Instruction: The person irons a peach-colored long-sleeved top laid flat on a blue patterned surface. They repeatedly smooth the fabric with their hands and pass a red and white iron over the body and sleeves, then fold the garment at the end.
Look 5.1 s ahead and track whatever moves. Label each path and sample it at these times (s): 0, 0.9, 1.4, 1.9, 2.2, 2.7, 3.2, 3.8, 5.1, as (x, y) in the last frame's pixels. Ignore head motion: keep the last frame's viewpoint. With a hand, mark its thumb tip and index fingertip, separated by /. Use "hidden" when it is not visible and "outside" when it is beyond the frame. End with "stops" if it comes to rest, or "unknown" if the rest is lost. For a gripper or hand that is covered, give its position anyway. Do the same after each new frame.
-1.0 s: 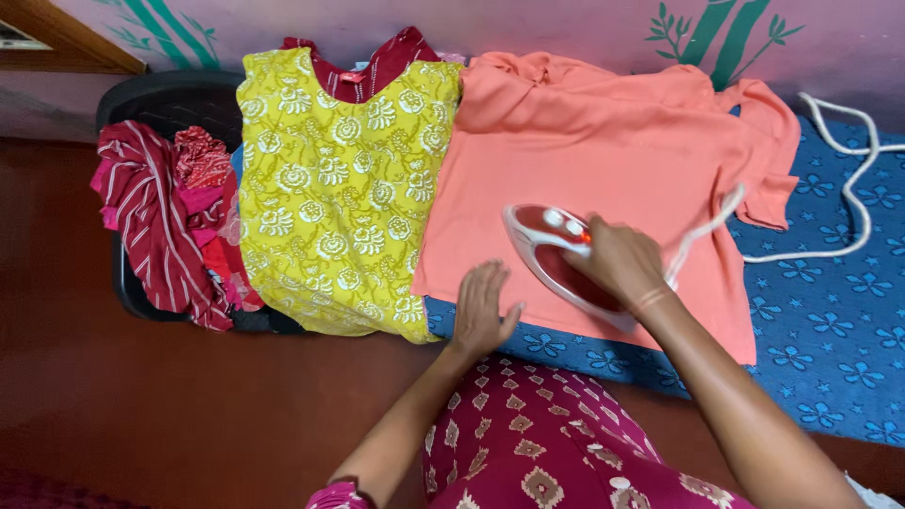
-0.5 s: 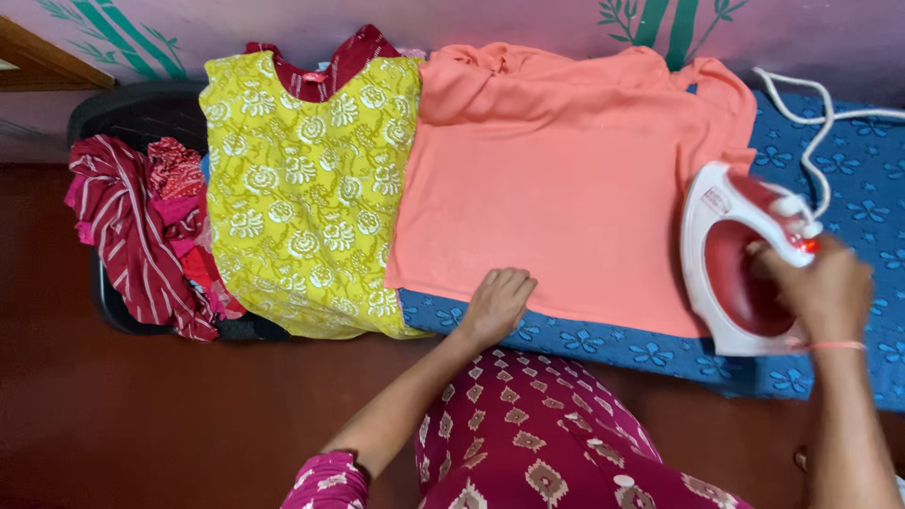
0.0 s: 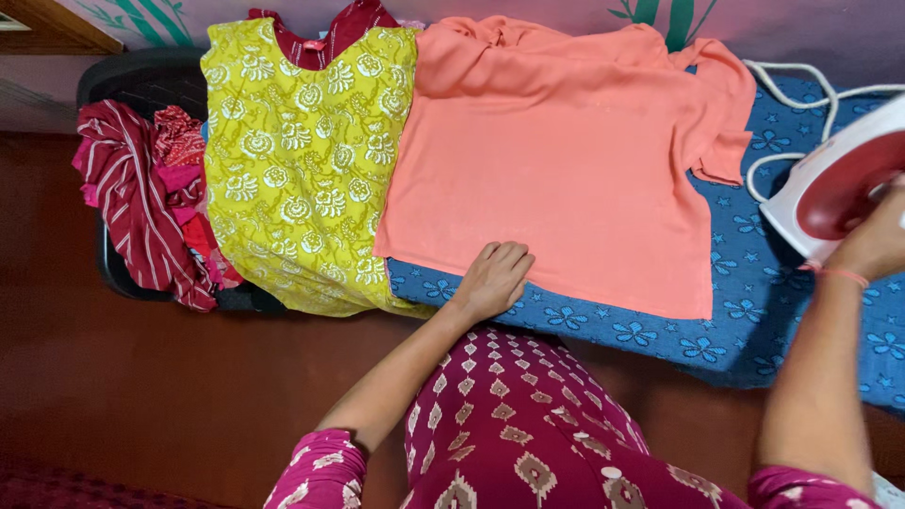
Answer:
red and white iron: (846, 187) (838, 244) stops
peach long-sleeved top: (554, 167) (568, 186) (565, 170) (560, 162) (560, 170) (567, 212) (562, 218) (565, 180) (552, 240)
left hand: (521, 283)/(529, 260) (518, 345)/(524, 344) (493, 300)/(493, 292) (440, 220)/(439, 190) (420, 286)/(435, 269) (385, 378)/(403, 363) (423, 329)/(422, 321) (454, 245)/(446, 231) (566, 234)/(568, 228)
right hand: (893, 184)/(877, 186) (658, 291)/(691, 273) (661, 296)/(681, 291) (627, 230)/(642, 209) (652, 319)/(651, 300) (636, 406)/(636, 396) (674, 327)/(676, 330) (636, 276)/(643, 281) (657, 173)/(670, 155)

